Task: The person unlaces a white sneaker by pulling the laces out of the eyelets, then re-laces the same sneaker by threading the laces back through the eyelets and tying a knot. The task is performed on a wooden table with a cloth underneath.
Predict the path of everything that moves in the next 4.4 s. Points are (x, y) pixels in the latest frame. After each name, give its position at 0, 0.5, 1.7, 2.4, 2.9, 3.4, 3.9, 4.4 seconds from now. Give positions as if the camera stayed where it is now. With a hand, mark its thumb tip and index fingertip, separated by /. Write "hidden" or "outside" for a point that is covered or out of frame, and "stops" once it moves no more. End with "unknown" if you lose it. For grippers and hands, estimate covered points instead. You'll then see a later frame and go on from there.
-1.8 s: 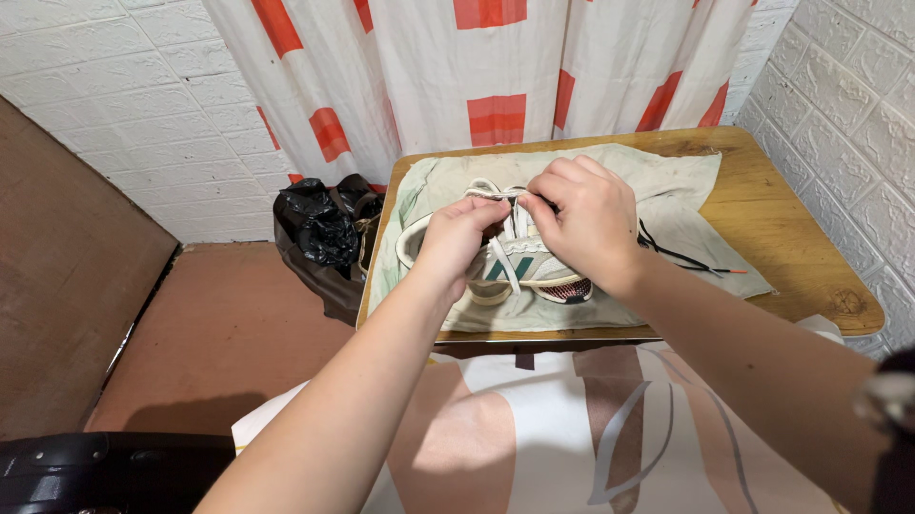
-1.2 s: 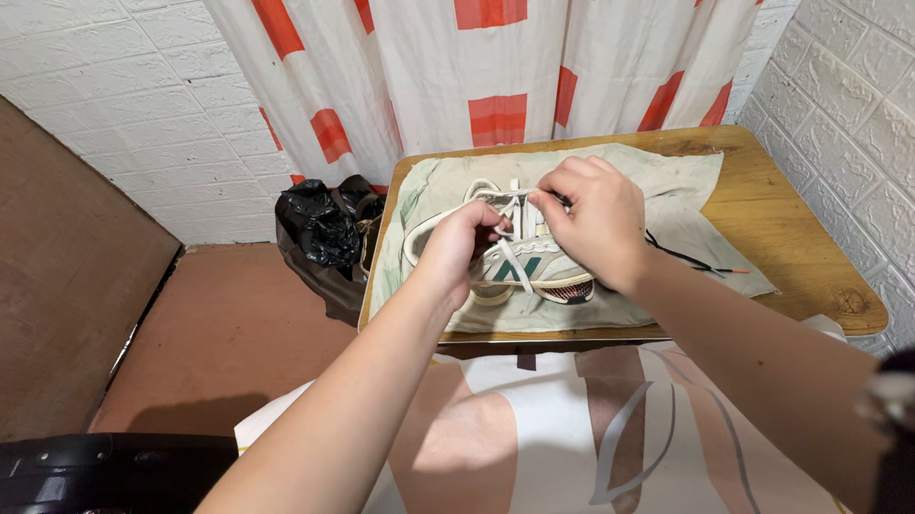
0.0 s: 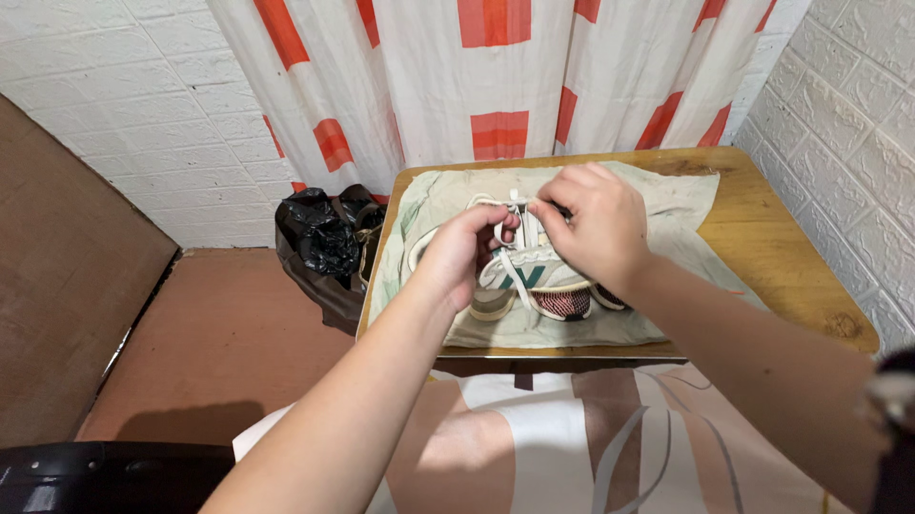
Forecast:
white sneaker with green N logo: (519, 264) (525, 266) (540, 249) (552, 242) (543, 253) stops
white shoelace: (512, 237) (517, 243) (527, 229) (530, 236) (529, 246) (531, 245) (546, 232) (543, 231)
left hand: (500, 210)/(508, 219) (512, 219)/(517, 223) (528, 191)/(526, 207) (496, 213)/(498, 218) (513, 206)/(504, 231) (522, 243)/(520, 252) (494, 206)/(483, 211) (524, 246)/(531, 210)
right hand: (533, 206)/(545, 207) (542, 211)/(552, 212) (549, 195)/(562, 197) (568, 187)/(578, 186) (549, 202)/(562, 203) (558, 200)/(571, 201) (573, 190)/(584, 190) (569, 192)/(575, 193)

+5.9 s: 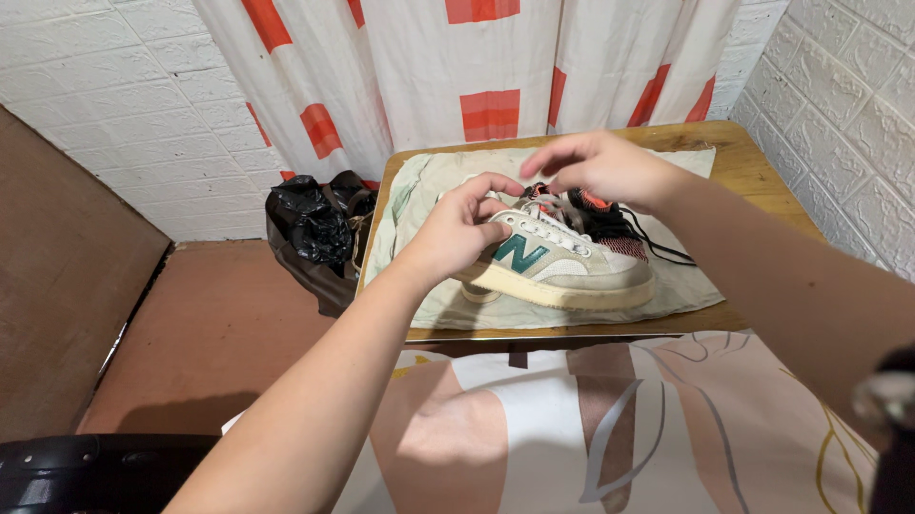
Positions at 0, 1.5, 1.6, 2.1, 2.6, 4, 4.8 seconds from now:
white sneaker with green N logo: (538, 257) (520, 242) (520, 242) (523, 247) (523, 252) (516, 246) (509, 236)
white shoelace: (543, 217) (521, 210) (520, 211) (526, 214) (518, 215) (523, 209) (529, 212)
left hand: (508, 231)/(523, 195) (499, 222)/(488, 185) (499, 222)/(488, 184) (504, 230)/(488, 192) (493, 225)/(490, 214) (493, 217)/(491, 201) (487, 210)/(484, 178)
right hand: (558, 190)/(531, 177) (523, 222)/(529, 214) (524, 217)/(528, 214) (538, 215)/(542, 213) (523, 220)/(522, 211) (545, 206)/(555, 210) (536, 215)/(518, 197)

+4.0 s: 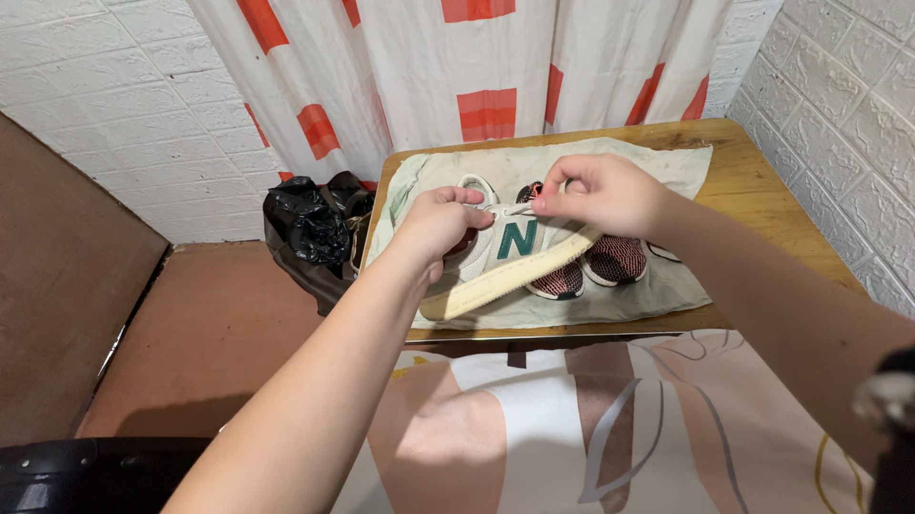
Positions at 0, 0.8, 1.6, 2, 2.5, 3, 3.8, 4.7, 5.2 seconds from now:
white shoelace: (518, 208) (524, 212) (515, 225) (508, 220) (514, 218) (522, 209) (518, 203) (507, 215) (520, 189)
left hand: (488, 217)/(486, 201) (483, 210)/(479, 179) (457, 173)/(481, 184) (443, 169)/(479, 177) (459, 177)/(490, 186) (466, 176)/(490, 181) (465, 177)/(483, 188) (458, 180)/(479, 191) (458, 173)/(479, 187)
right hand: (540, 206)/(550, 209) (531, 215)/(513, 197) (536, 229)/(529, 223) (533, 230)/(530, 219) (521, 196)/(526, 194) (533, 172)/(525, 184) (518, 167)/(519, 163) (519, 191)/(496, 181) (546, 127)/(542, 132)

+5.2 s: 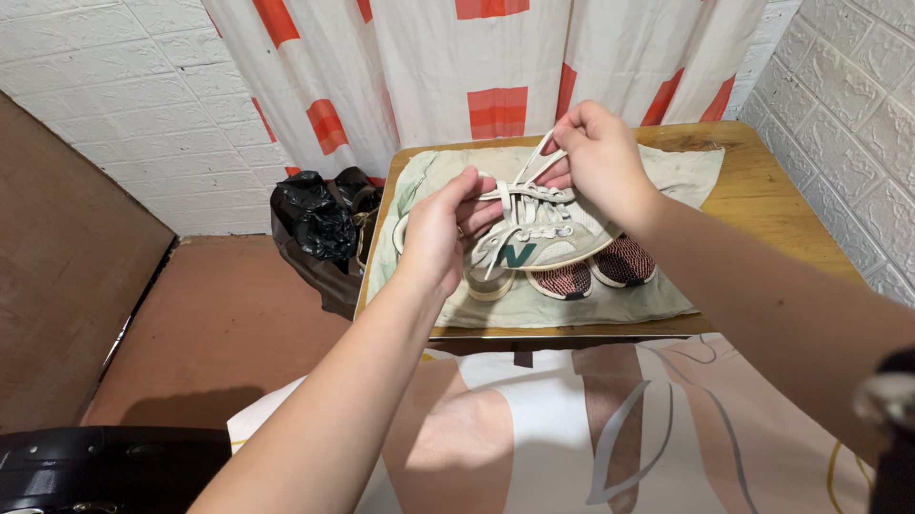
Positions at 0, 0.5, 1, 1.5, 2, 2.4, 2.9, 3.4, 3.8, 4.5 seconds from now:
white sneaker with green N logo: (526, 236) (528, 235) (531, 236) (534, 229) (535, 237) (535, 253) (533, 233) (518, 227) (517, 232) (521, 239)
white shoelace: (529, 188) (523, 211) (534, 188) (535, 184) (530, 211) (536, 203) (534, 201) (516, 207) (512, 194) (514, 199)
left hand: (468, 171)/(488, 186) (467, 168)/(488, 182) (420, 150)/(497, 181) (414, 146)/(496, 179) (426, 147)/(504, 190) (436, 145)/(501, 191) (421, 150)/(493, 185) (417, 148)/(485, 178) (489, 190)/(483, 171) (496, 227)/(483, 182)
right hand: (557, 126)/(552, 132) (523, 181)/(517, 177) (546, 135)/(547, 143) (557, 130)/(550, 105) (532, 189)/(530, 180) (554, 137)/(549, 146) (554, 162)/(558, 152) (531, 234)/(531, 228) (534, 211)/(536, 207) (536, 219)/(530, 204)

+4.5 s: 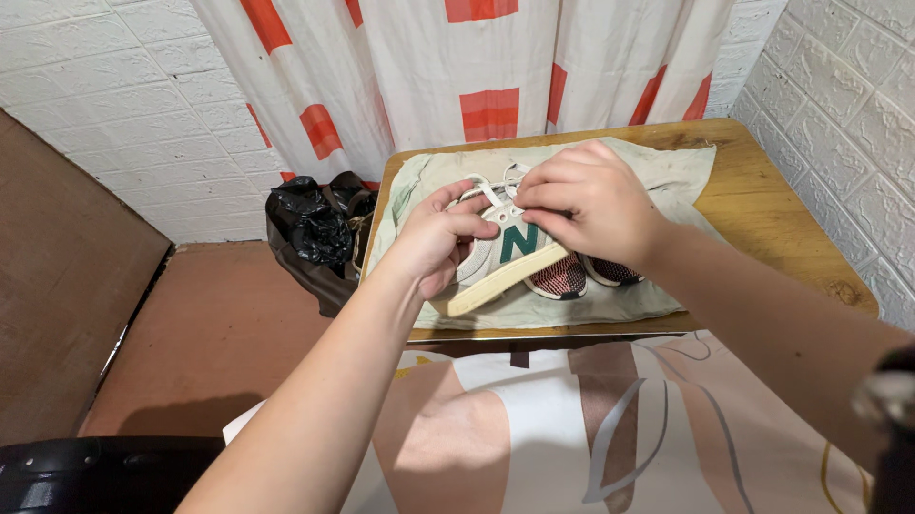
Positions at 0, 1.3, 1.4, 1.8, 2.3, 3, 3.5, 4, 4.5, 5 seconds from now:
white sneaker with green N logo: (515, 240) (520, 241) (520, 241) (511, 228) (497, 207) (488, 212) (492, 219) (477, 209) (506, 214) (515, 232)
white shoelace: (506, 200) (528, 200) (529, 199) (511, 181) (505, 165) (511, 181) (499, 180) (524, 195) (523, 188) (534, 209)
left hand: (489, 229)/(476, 183) (496, 223)/(484, 183) (497, 224)/(485, 180) (492, 211)/(474, 168) (477, 195)/(453, 147) (465, 204)/(448, 156) (477, 209)/(461, 158) (456, 207)/(435, 159) (489, 215)/(480, 150) (496, 232)/(500, 167)
right hand: (528, 220)/(522, 205) (555, 202)/(554, 205) (560, 205)/(554, 206) (535, 195)/(524, 189) (524, 181)/(522, 178) (564, 167)/(564, 181) (510, 205)/(515, 197) (607, 196)/(608, 211) (531, 159)/(525, 150) (538, 180)/(539, 175)

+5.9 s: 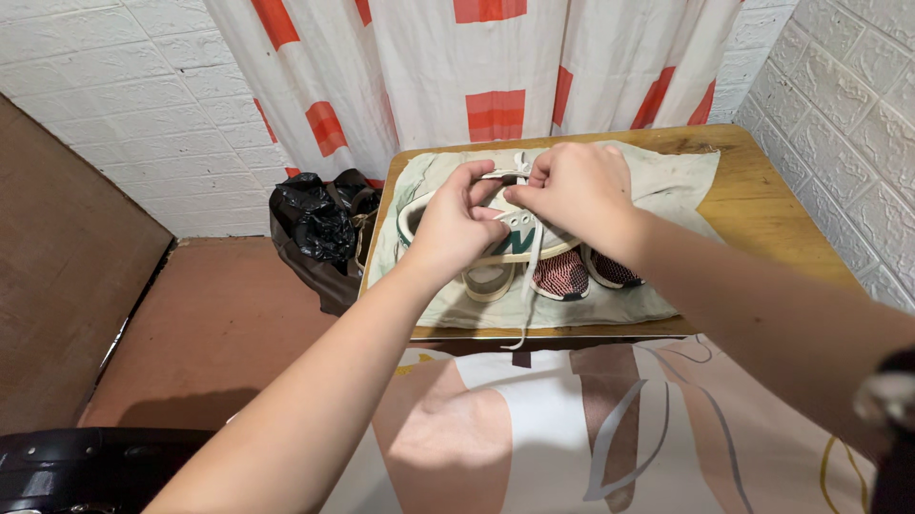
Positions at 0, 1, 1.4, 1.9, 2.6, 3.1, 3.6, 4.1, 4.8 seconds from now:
white sneaker with green N logo: (518, 228) (519, 231) (518, 225) (516, 222) (523, 224) (508, 213) (517, 223) (497, 208) (510, 212)
white shoelace: (532, 217) (533, 211) (538, 221) (533, 208) (532, 204) (514, 195) (532, 217) (508, 192) (530, 208)
left hand: (502, 228)/(491, 165) (503, 231)/(490, 169) (510, 225)/(496, 163) (503, 222)/(488, 159) (516, 225)/(504, 161) (497, 216)/(476, 156) (508, 226)/(496, 160) (483, 212)/(463, 155) (504, 207)/(488, 147)
right hand: (513, 199)/(541, 200) (525, 195)/(531, 194) (541, 186)/(535, 189) (520, 191)/(523, 185) (515, 190)/(536, 195) (522, 231)/(526, 232) (513, 192)/(532, 195) (511, 234)/(519, 231) (507, 168)/(524, 176)

